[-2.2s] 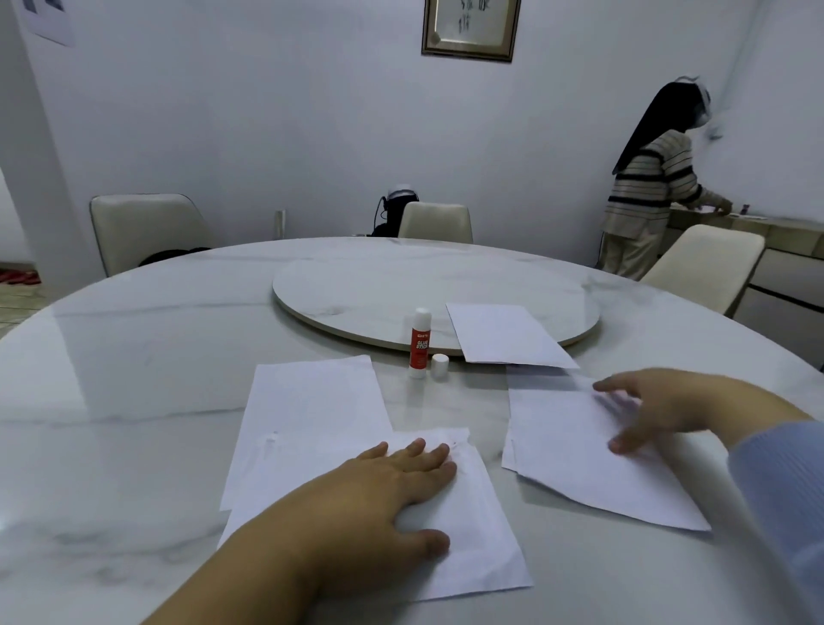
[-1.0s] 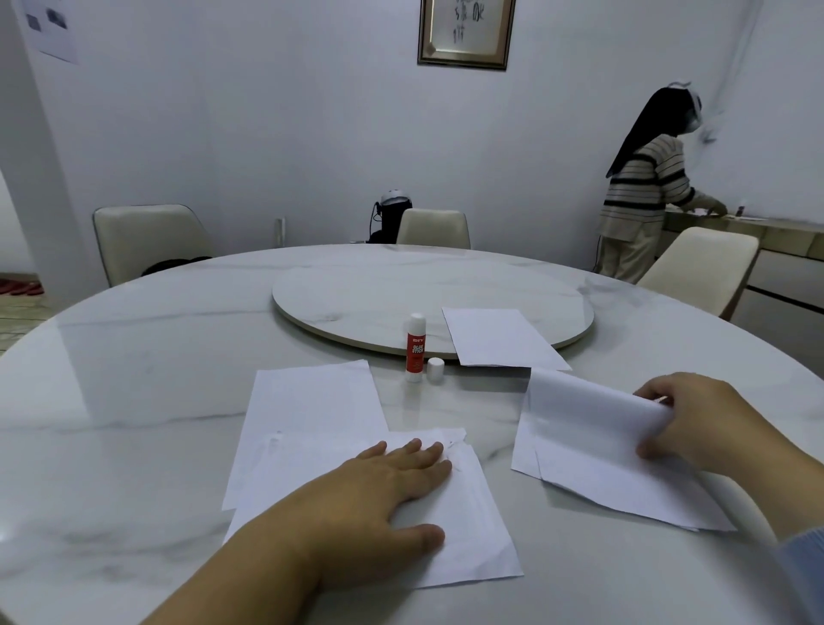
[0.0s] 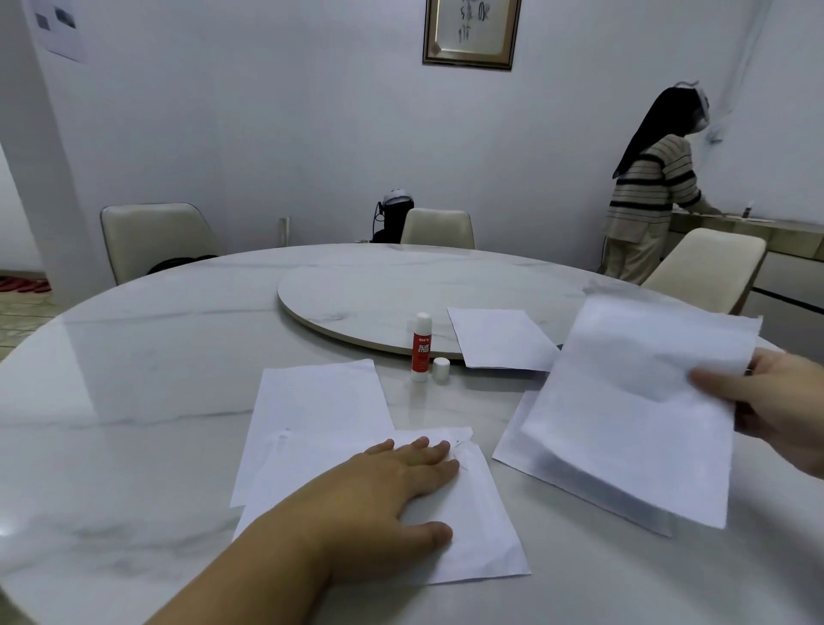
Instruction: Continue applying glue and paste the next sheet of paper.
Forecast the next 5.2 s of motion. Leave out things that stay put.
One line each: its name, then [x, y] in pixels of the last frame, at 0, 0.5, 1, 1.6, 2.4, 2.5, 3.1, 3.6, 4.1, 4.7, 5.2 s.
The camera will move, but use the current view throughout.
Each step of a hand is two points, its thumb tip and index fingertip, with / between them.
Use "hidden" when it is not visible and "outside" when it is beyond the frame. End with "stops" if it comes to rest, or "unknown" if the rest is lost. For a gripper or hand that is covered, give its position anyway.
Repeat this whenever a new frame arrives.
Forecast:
white paper sheet: [644, 402] [480, 356] [419, 457] [396, 492] [385, 498] [385, 499] [384, 502] [393, 509] [377, 509] [381, 507] [411, 487]
left hand: [461, 509]/[481, 435] [393, 371]/[386, 315] [336, 459]/[347, 444] [305, 533]/[304, 469] [280, 538]/[300, 485] [280, 538]/[299, 483] [276, 541]/[306, 479] [321, 481]/[337, 467] [387, 485]/[341, 412] [359, 477]/[289, 416] [317, 431]/[265, 400]
right hand: [673, 368]/[678, 361] [507, 395]/[511, 354] [484, 463]/[472, 434] [458, 517]/[451, 489] [449, 525]/[449, 499] [449, 525]/[448, 501] [451, 524]/[443, 488] [441, 463]/[443, 427] [385, 474]/[415, 414] [401, 467]/[448, 410] [469, 427]/[471, 344]

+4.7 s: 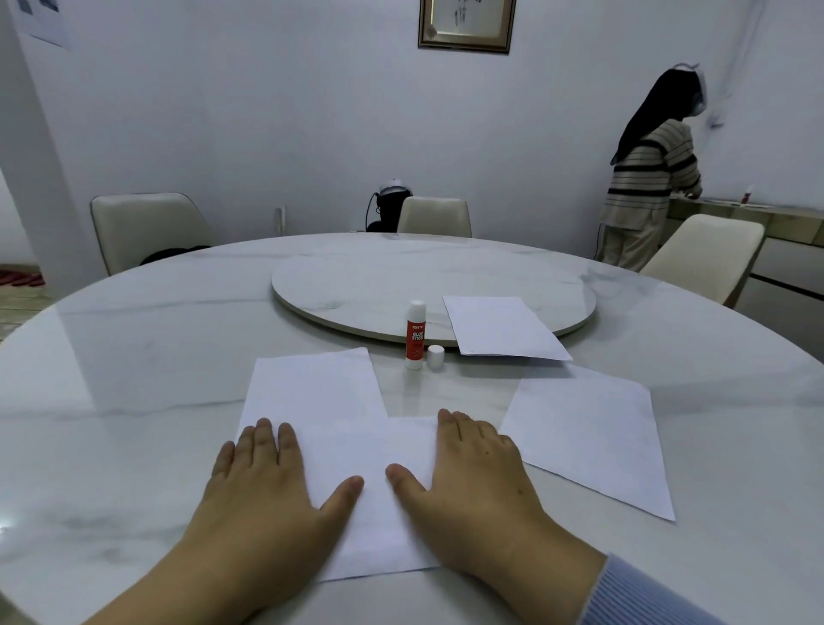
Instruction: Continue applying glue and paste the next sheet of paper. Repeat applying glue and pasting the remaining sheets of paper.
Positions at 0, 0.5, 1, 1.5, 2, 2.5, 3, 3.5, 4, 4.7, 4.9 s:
white paper sheet: [369, 492] [391, 463] [557, 198] [492, 307] [494, 322] stops
white paper sheet: [315, 393] [315, 393] [310, 402] [309, 402] [325, 407] [369, 438] [379, 444] [377, 445] [374, 444] [350, 442] [359, 444]
red and white glue stick: [415, 335] [415, 335] [415, 335] [415, 335] [412, 332] [441, 297] [445, 346] [441, 359] [437, 382] [513, 346] [486, 356]
left hand: [352, 464]/[281, 405] [308, 419]/[257, 388] [315, 426]/[298, 407] [320, 430]/[297, 400] [327, 443]/[335, 405] [366, 446]/[370, 426] [416, 407]/[410, 369] [405, 402]/[408, 367] [397, 402]/[408, 367] [395, 411]/[396, 390] [415, 411]/[425, 385]
right hand: [395, 453]/[442, 397] [461, 413]/[464, 329] [609, 255]/[611, 209] [502, 335]/[536, 319] [403, 329]/[432, 331] [429, 297]/[429, 301] [432, 351]/[442, 334] [429, 363]/[437, 351] [426, 383]/[429, 375] [510, 343]/[512, 334] [478, 361]/[479, 346]

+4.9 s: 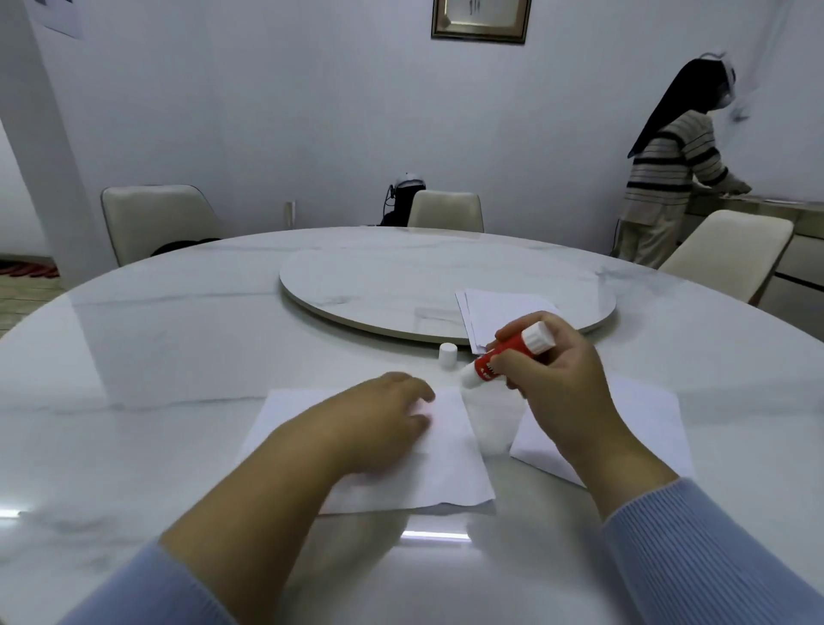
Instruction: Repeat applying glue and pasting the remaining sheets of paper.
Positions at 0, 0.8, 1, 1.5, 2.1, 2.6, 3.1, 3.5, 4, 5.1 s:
white paper sheet: [367, 447] [364, 448] [366, 446] [411, 479] [410, 480] [375, 473] [382, 446] [381, 445] [376, 461] [372, 457]
red and white glue stick: [506, 356] [493, 442] [546, 343] [496, 353] [493, 429] [529, 356] [485, 364] [493, 409] [496, 328] [418, 329]
left hand: [427, 412]/[438, 385] [440, 428]/[444, 385] [429, 424]/[457, 376] [440, 420]/[426, 367] [438, 439]/[423, 386] [424, 422]/[445, 373] [459, 447]/[461, 392] [456, 452]/[456, 396] [460, 478]/[473, 416] [463, 477]/[474, 413]
right hand: [496, 360]/[498, 345] [486, 433]/[477, 427] [540, 341]/[543, 330] [482, 358]/[485, 346] [478, 418]/[474, 421] [537, 339]/[528, 344] [476, 364]/[469, 354] [487, 393]/[477, 396] [475, 334]/[506, 320] [604, 394]/[629, 377]

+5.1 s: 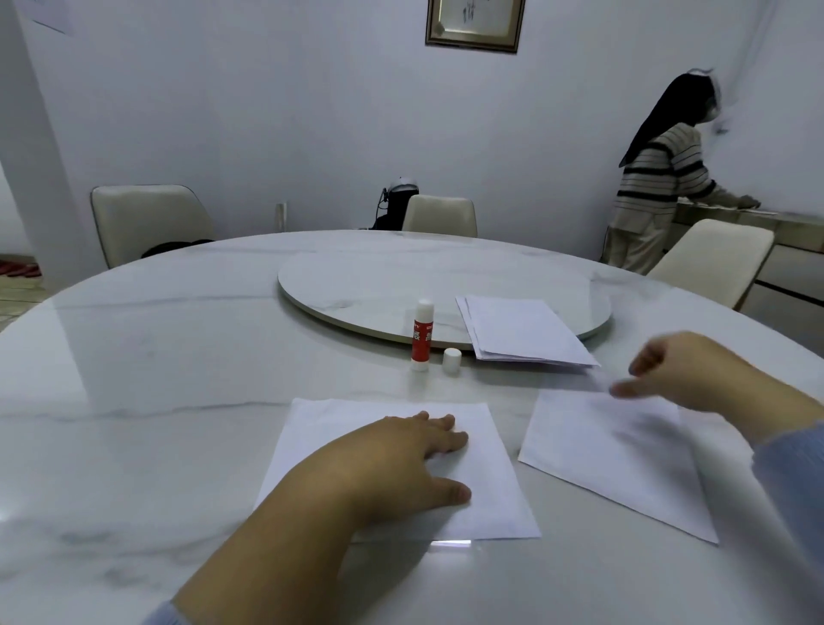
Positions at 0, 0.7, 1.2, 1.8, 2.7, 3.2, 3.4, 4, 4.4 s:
white paper sheet: [394, 464] [506, 512] stops
white paper sheet: [615, 451] [820, 448] [585, 388] [496, 437] [479, 454] [473, 458] [472, 457] [468, 468] [459, 468]
left hand: [475, 482]/[483, 418] [513, 399]/[523, 371] [424, 389]/[406, 319] [379, 422]/[392, 421] [372, 448]/[385, 441] [369, 461]/[381, 453] [371, 463]/[381, 454] [371, 470]/[385, 457] [436, 428]/[422, 378]
right hand: [608, 399]/[631, 382] [808, 422]/[792, 382] [554, 369]/[558, 335] [541, 451]/[536, 433] [535, 476]/[531, 459] [531, 475]/[532, 467] [532, 476]/[533, 468] [533, 480]/[532, 449] [466, 431]/[462, 387]

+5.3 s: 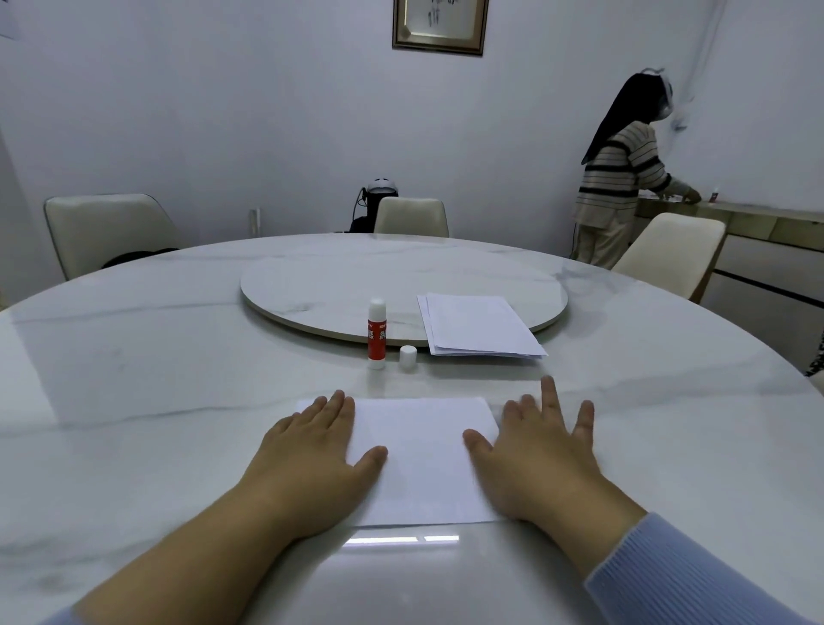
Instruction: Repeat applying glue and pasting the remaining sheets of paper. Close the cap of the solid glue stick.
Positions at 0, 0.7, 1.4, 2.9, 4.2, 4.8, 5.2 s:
white paper sheet: [480, 325] [500, 308] [415, 370] [390, 451] [393, 453] [362, 459] [362, 459]
white paper sheet: hidden [486, 323] [418, 449] hidden hidden hidden hidden
left hand: [380, 434]/[353, 379] [328, 362]/[325, 337] [296, 349]/[290, 321] [287, 436]/[306, 427] [296, 443]/[314, 427] [354, 326]/[337, 319] [390, 329]/[381, 331]
right hand: [474, 419]/[503, 392] [520, 327]/[520, 324] [512, 371]/[504, 364] [475, 435]/[472, 422] [477, 440]/[476, 432] [498, 389]/[502, 407] [505, 390]/[507, 407]

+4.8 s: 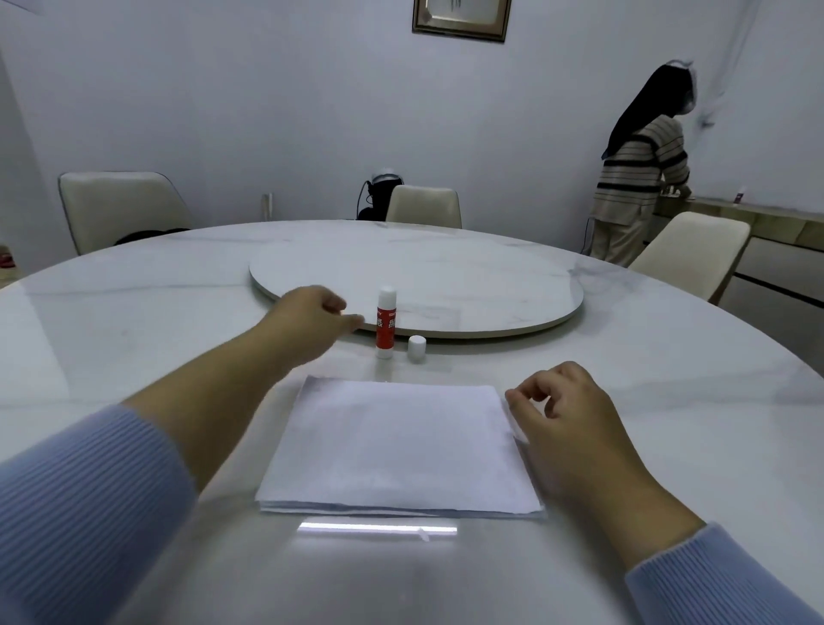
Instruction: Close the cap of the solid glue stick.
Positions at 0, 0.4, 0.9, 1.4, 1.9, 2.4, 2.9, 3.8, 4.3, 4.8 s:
red and white glue stick: [385, 322] [386, 318] [394, 311] [400, 322] [394, 325] [397, 327] [396, 328] [405, 337] [383, 326] [401, 345]
small white glue cap: [416, 348] [416, 348] [416, 348] [416, 348] [416, 348] [416, 348] [416, 348] [416, 348] [416, 348] [433, 341]
left hand: [364, 313]/[346, 304] [400, 317]/[390, 319] [400, 307]/[409, 296] [406, 318]/[410, 307] [400, 321]/[404, 305] [402, 327]/[407, 310] [404, 327]/[407, 309] [412, 330]/[413, 316] [389, 317]/[394, 303] [409, 341]/[413, 326]
right hand: [511, 384]/[514, 403] [518, 386]/[519, 404] [419, 334]/[392, 348] [410, 366]/[419, 354] [431, 344]/[395, 372] [415, 372]/[414, 356] [420, 359]/[412, 353] [432, 357]/[405, 367] [445, 332]/[426, 302] [423, 341]/[417, 321]

